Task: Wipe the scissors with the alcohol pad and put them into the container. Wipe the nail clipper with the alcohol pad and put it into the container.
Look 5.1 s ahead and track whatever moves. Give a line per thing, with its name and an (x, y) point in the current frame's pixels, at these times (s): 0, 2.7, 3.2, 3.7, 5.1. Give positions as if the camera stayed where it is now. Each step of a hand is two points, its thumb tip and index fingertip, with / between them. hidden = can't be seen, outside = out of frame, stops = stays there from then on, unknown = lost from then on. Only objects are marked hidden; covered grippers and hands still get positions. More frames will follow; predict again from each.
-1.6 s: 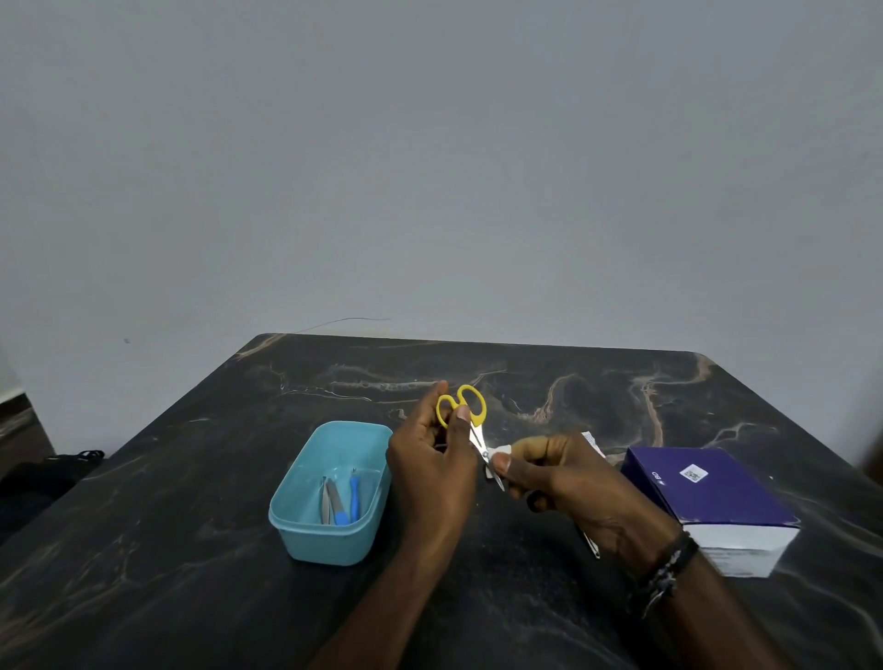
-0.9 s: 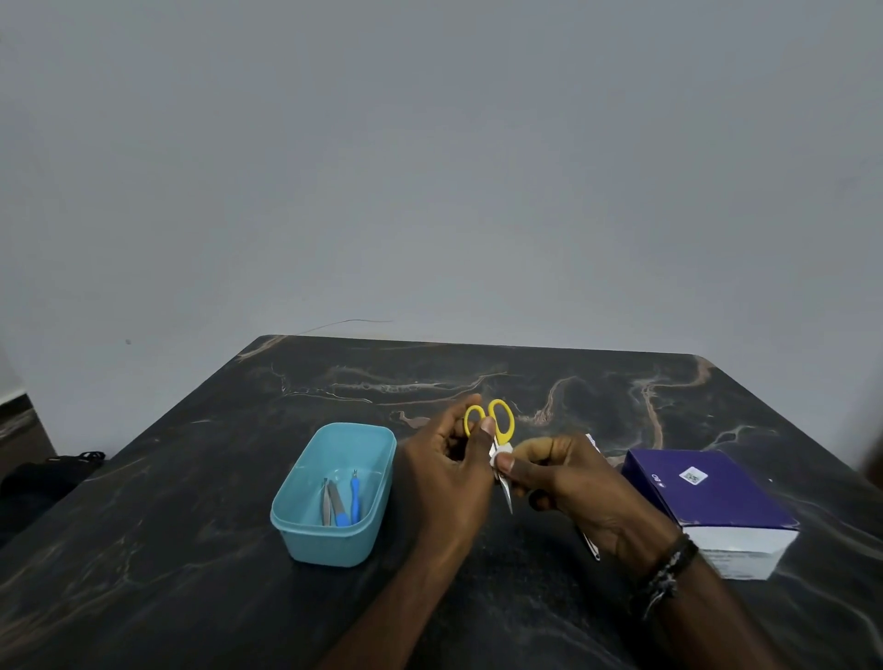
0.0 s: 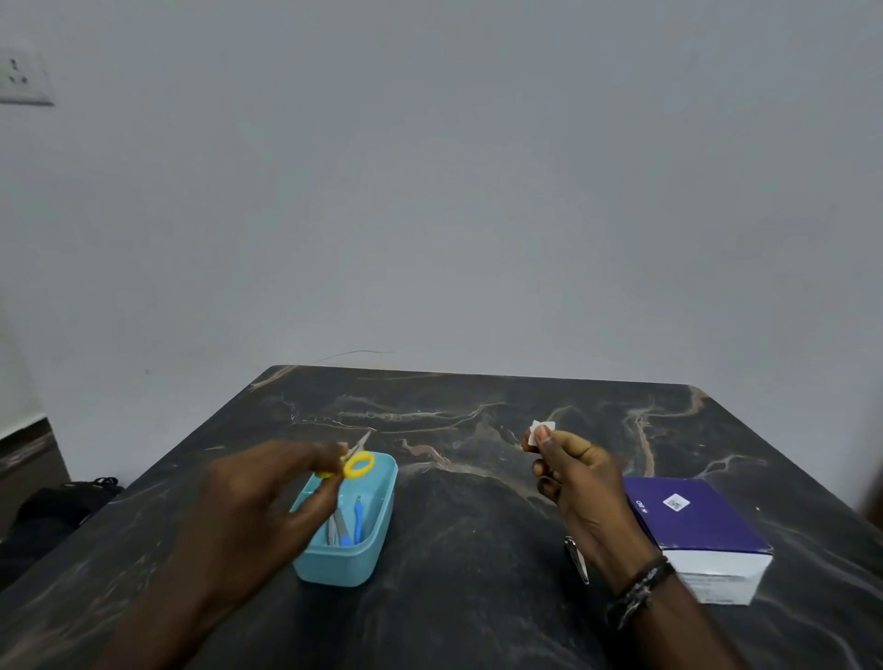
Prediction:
yellow-handled scissors: (348, 460) (353, 538) stops
white alcohol pad: (541, 431) hidden hidden (555, 420) hidden
silver nail clipper: (577, 560) (577, 560) (577, 560) hidden (496, 484)

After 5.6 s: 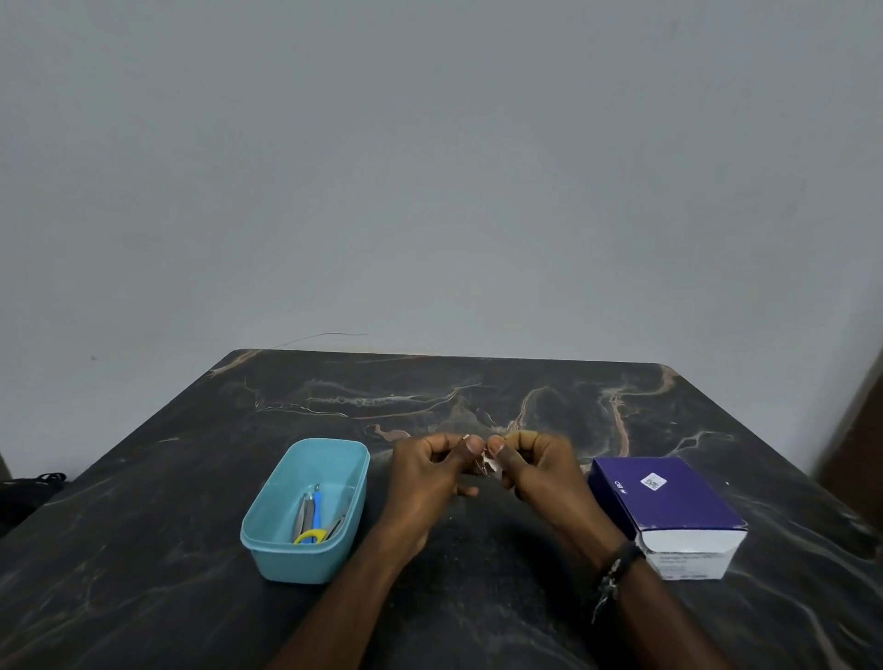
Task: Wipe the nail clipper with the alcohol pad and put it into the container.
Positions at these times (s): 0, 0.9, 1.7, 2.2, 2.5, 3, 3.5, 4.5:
white alcohol pad: (491, 463) (513, 432) (494, 438) (493, 438) (492, 440) (492, 442) (495, 439) (502, 434)
left hand: (482, 438)/(487, 445) (490, 454)/(506, 457) (481, 450)/(488, 408) (481, 451)/(491, 407) (481, 453)/(491, 410) (489, 467)/(482, 408) (485, 465)/(491, 475) (476, 455)/(479, 450)
right hand: (491, 437)/(488, 464) (517, 425)/(513, 426) (503, 436)/(499, 429) (503, 440)/(497, 431) (499, 440)/(493, 433) (490, 444)/(505, 421) (491, 443)/(514, 411) (497, 439)/(510, 417)

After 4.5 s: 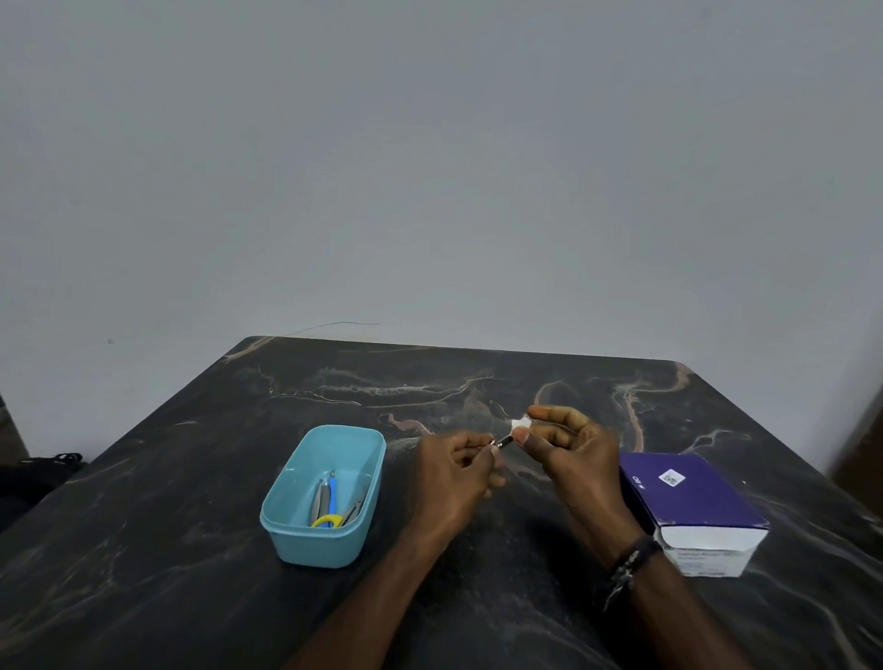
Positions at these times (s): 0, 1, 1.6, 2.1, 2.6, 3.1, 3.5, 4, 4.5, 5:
white alcohol pad: (520, 426) (499, 444) (507, 441) (501, 445) (504, 447) (508, 446) (522, 439) (484, 467) (487, 464) (485, 458)
silver nail clipper: (504, 442) (467, 412) (496, 433) (499, 440) (500, 447) (504, 453) (504, 441) (476, 445) (468, 437) (468, 441)
left hand: (494, 446)/(496, 441) (470, 418)/(474, 405) (505, 456)/(507, 418) (497, 465)/(522, 435) (500, 467)/(481, 402) (506, 470)/(494, 415) (481, 446)/(484, 419) (472, 442)/(471, 410) (467, 432)/(462, 416) (470, 432)/(467, 413)
right hand: (515, 431)/(528, 409) (502, 441)/(501, 435) (511, 437)/(504, 428) (504, 449)/(506, 430) (501, 448)/(506, 431) (505, 447)/(508, 430) (520, 440)/(520, 422) (484, 473)/(485, 457) (488, 463)/(485, 452) (488, 457)/(493, 439)

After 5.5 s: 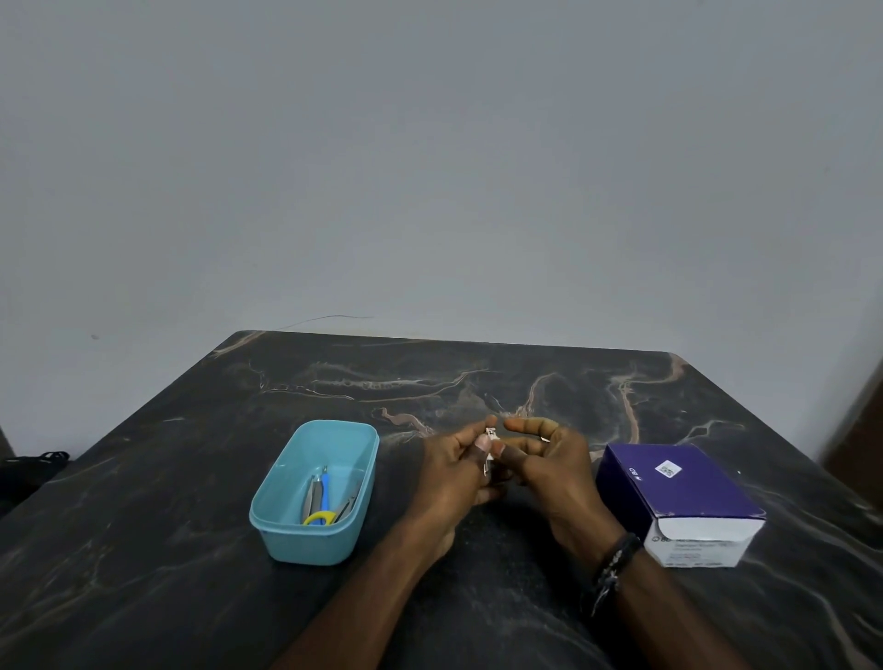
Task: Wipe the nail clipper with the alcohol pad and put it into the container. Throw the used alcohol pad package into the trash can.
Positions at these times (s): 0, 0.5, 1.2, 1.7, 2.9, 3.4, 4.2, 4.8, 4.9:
white alcohol pad: (493, 441) (505, 435) (510, 420) (503, 424) (535, 389) (532, 393) (521, 421) (498, 435) (498, 436)
silver nail clipper: (490, 449) (494, 453) (334, 427) hidden (343, 489) stops
left hand: (492, 436)/(503, 416) (497, 457)/(529, 442) (318, 436)/(294, 471) (344, 478)/(316, 479) unknown
right hand: (489, 442)/(504, 420) (506, 432)/(518, 415) (513, 413)/(525, 401) (507, 417)/(517, 408) (532, 397)/(532, 391) (522, 405)/(521, 394) (521, 420)/(521, 416) (502, 433)/(501, 425) (504, 434)/(503, 427)

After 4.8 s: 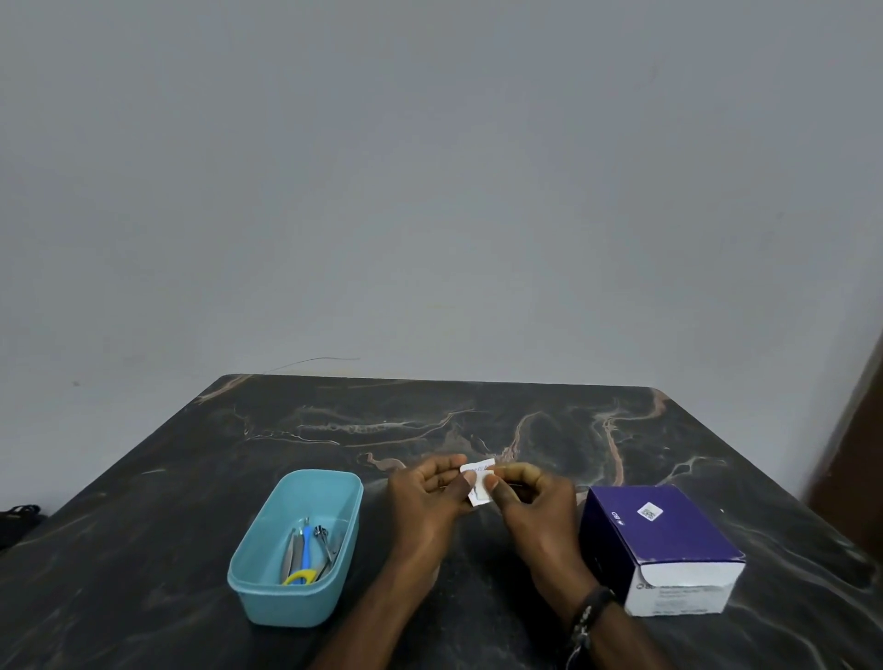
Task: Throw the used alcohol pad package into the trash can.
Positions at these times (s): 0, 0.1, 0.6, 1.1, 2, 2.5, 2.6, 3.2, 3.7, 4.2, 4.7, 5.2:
left hand: (475, 477)/(469, 462) (482, 484)/(472, 462) (470, 486)/(463, 458) (474, 485)/(467, 457) (482, 486)/(476, 472) (466, 484)/(461, 453) (466, 479)/(453, 450) (472, 480)/(465, 456) (473, 474)/(455, 458) (472, 475)/(455, 461) (476, 482)/(484, 470) (470, 477)/(477, 473)
right hand: (486, 479)/(484, 471) (487, 479)/(486, 473) (484, 477)/(499, 460) (485, 489)/(480, 476) (495, 489)/(484, 481) (477, 490)/(475, 475) (474, 492)/(473, 486) (483, 480)/(478, 468) (473, 479)/(479, 460) (477, 479)/(475, 476) (484, 488)/(481, 486) (479, 479)/(474, 485)

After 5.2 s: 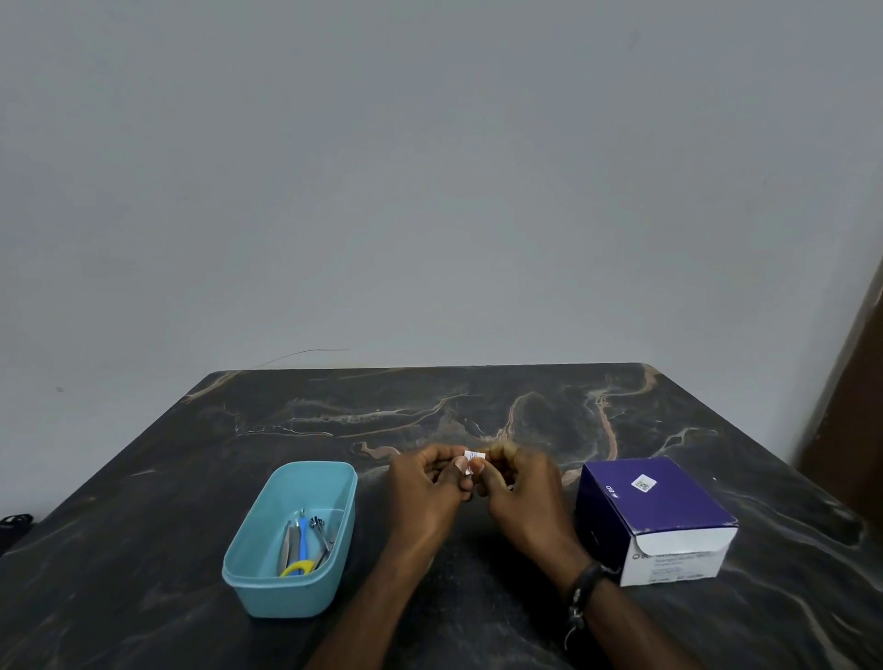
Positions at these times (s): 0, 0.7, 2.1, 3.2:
alcohol pad package: (472, 459) (470, 468) (603, 482) outside
left hand: (465, 460)/(471, 456) (466, 468)/(476, 476) (582, 482)/(588, 481) outside
right hand: (473, 461)/(469, 467) (476, 467)/(471, 474) (620, 484)/(616, 494) outside

